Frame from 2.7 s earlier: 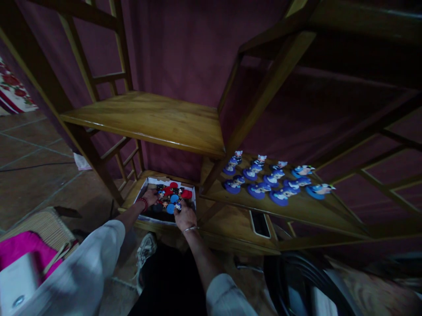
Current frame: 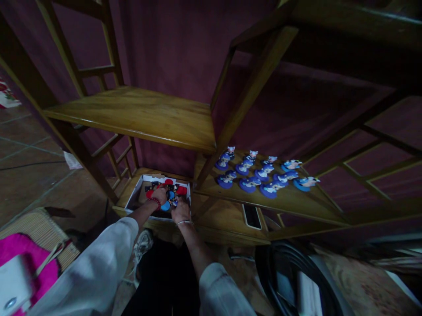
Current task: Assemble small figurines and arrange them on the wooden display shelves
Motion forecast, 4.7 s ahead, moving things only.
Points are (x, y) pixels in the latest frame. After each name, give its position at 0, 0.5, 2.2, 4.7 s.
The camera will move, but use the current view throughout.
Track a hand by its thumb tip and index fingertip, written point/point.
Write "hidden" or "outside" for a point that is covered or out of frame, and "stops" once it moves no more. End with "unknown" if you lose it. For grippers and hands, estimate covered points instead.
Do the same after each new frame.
left hand: (167, 195)/(170, 191) (163, 193)/(164, 191) (167, 190)/(169, 186) (159, 190)/(159, 188)

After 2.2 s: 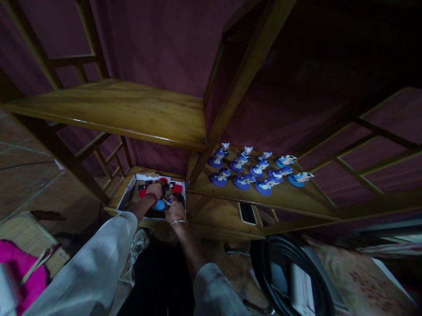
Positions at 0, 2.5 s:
left hand: (161, 190)/(164, 185) (153, 189)/(152, 188)

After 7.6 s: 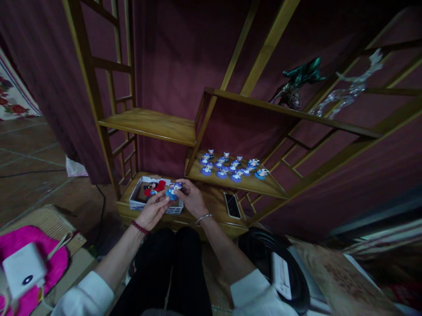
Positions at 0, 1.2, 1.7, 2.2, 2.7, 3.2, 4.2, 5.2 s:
small purple and white figurine: (176, 186) (183, 189) (183, 191) stops
round blue figurine base: (171, 195) (178, 198) (180, 200) (179, 200) (178, 199) (179, 196) (179, 194) (180, 200)
left hand: (171, 198)/(173, 190) (177, 201)/(179, 194) (176, 202)/(179, 195) (176, 201)/(180, 195) (177, 201)/(179, 195) (178, 200)/(180, 192) (181, 201)/(180, 191) (179, 202)/(180, 197)
right hand: (176, 192)/(176, 183) (183, 196)/(179, 187) (183, 197)/(179, 189) (182, 198)/(178, 189) (183, 197)/(180, 189) (184, 196)/(183, 188) (183, 196)/(186, 189) (185, 198)/(182, 190)

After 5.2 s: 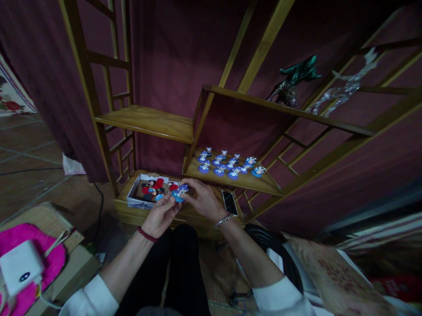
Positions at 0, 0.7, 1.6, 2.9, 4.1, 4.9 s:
small purple and white figurine: (183, 189) (184, 187) (185, 188) (190, 189) (238, 195) (263, 185)
round blue figurine base: (177, 197) (178, 193) (180, 194) (187, 195) (234, 200) (260, 189)
left hand: (176, 198)/(177, 194) (177, 196)/(179, 187) (177, 197)/(180, 190) (184, 198)/(185, 190) (233, 201)/(229, 198) (264, 199)/(265, 190)
right hand: (182, 195)/(179, 186) (185, 194)/(181, 178) (183, 195)/(178, 187) (188, 200)/(187, 189) (235, 205)/(235, 193) (256, 192)/(258, 183)

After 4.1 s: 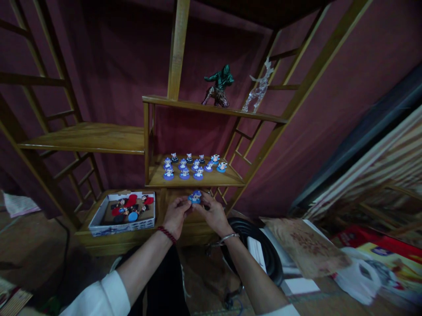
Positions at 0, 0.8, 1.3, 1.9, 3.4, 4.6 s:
small purple and white figurine: (196, 195) (219, 180) (218, 175) (216, 173) stops
round blue figurine base: (194, 200) (217, 184) (217, 178) (215, 177) stops
left hand: (192, 202)/(189, 200) (219, 193)/(220, 184) (220, 189)/(222, 182) (220, 188)/(220, 179) (218, 191)/(217, 179) (217, 194)/(222, 183)
right hand: (194, 205)/(195, 193) (216, 187)/(218, 178) (216, 181)/(218, 173) (215, 180)/(215, 171) (216, 176)/(215, 167) (214, 175)/(209, 170)

